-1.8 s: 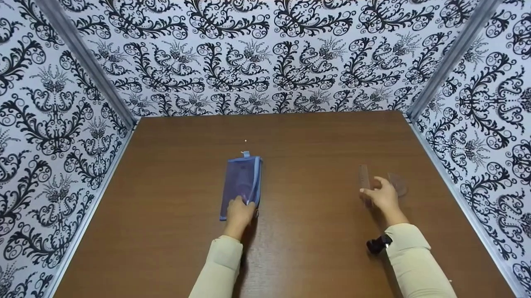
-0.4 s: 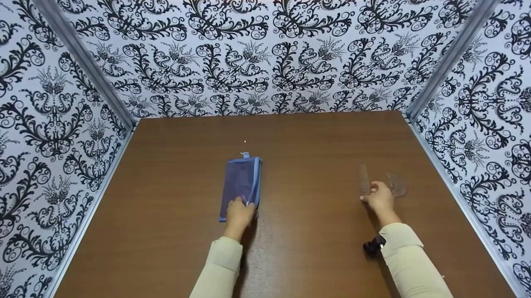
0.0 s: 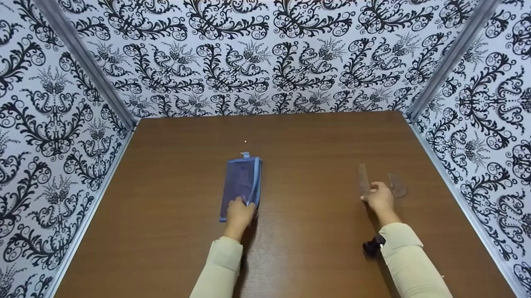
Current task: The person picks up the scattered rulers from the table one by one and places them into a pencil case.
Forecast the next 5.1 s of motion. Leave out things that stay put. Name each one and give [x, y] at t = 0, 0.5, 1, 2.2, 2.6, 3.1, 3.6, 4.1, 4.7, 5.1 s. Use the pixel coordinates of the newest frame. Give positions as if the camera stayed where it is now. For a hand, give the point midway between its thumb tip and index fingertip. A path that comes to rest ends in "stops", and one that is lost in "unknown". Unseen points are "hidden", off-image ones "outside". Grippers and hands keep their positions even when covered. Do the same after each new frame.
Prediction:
clear straight ruler: [364, 182] [365, 183] [365, 184] [357, 179] [349, 178] [339, 176] [332, 176] [323, 176] [310, 176] [302, 178]
right hand: [370, 193] [370, 193] [371, 193] [363, 185] [355, 184] [346, 183] [338, 182] [330, 183] [317, 183] [310, 184]

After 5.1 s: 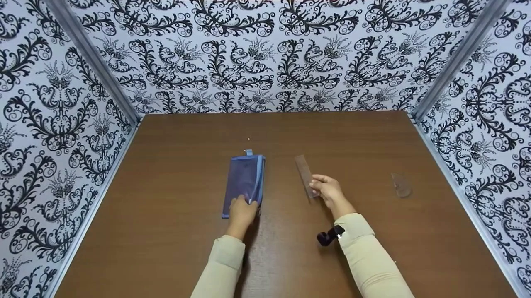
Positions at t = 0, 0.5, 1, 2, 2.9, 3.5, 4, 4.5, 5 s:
clear straight ruler: [305, 176] [298, 178] [292, 179] [277, 183] [267, 188] [263, 189] [260, 189] [257, 187] [254, 186]
right hand: [313, 183] [306, 183] [299, 185] [285, 188] [273, 191] [269, 191] [265, 193] [262, 193] [260, 193]

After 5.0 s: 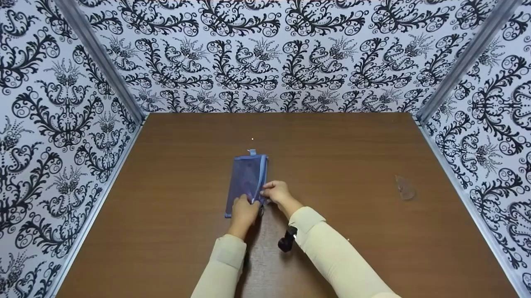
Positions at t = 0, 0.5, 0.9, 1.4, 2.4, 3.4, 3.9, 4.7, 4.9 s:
right hand: [263, 193] [265, 193] [263, 192] [261, 193] [260, 196] [263, 191] [265, 189] [274, 184] [277, 182]

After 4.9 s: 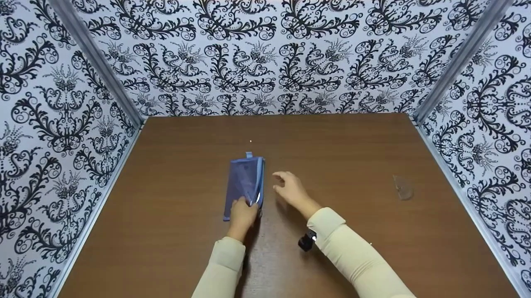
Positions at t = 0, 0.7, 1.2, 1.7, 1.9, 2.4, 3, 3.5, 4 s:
right hand: [276, 183] [287, 179] [296, 176] [308, 174] [313, 174] [327, 171] [346, 168] [357, 170] [370, 173]

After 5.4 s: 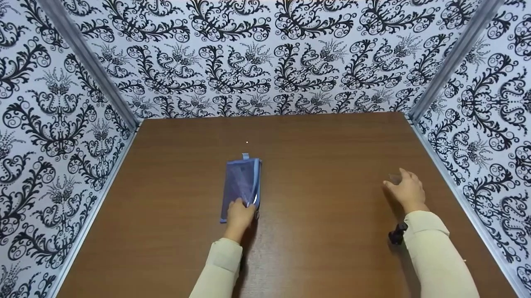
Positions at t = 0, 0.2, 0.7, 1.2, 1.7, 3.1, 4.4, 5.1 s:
right hand: [395, 177] [398, 179] [402, 181] [406, 184] [407, 185] [405, 188] [406, 185] [405, 181]

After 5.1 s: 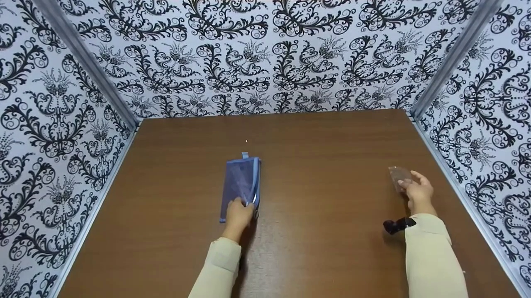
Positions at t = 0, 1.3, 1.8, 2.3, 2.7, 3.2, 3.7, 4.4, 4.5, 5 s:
clear plastic protractor: [400, 178] [374, 170] [361, 168] [346, 165] [334, 166] [322, 166] [313, 165] [298, 170] [295, 170] [287, 174]
right hand: [406, 179] [380, 171] [368, 169] [352, 167] [340, 167] [329, 166] [319, 166] [303, 169] [301, 170] [292, 174]

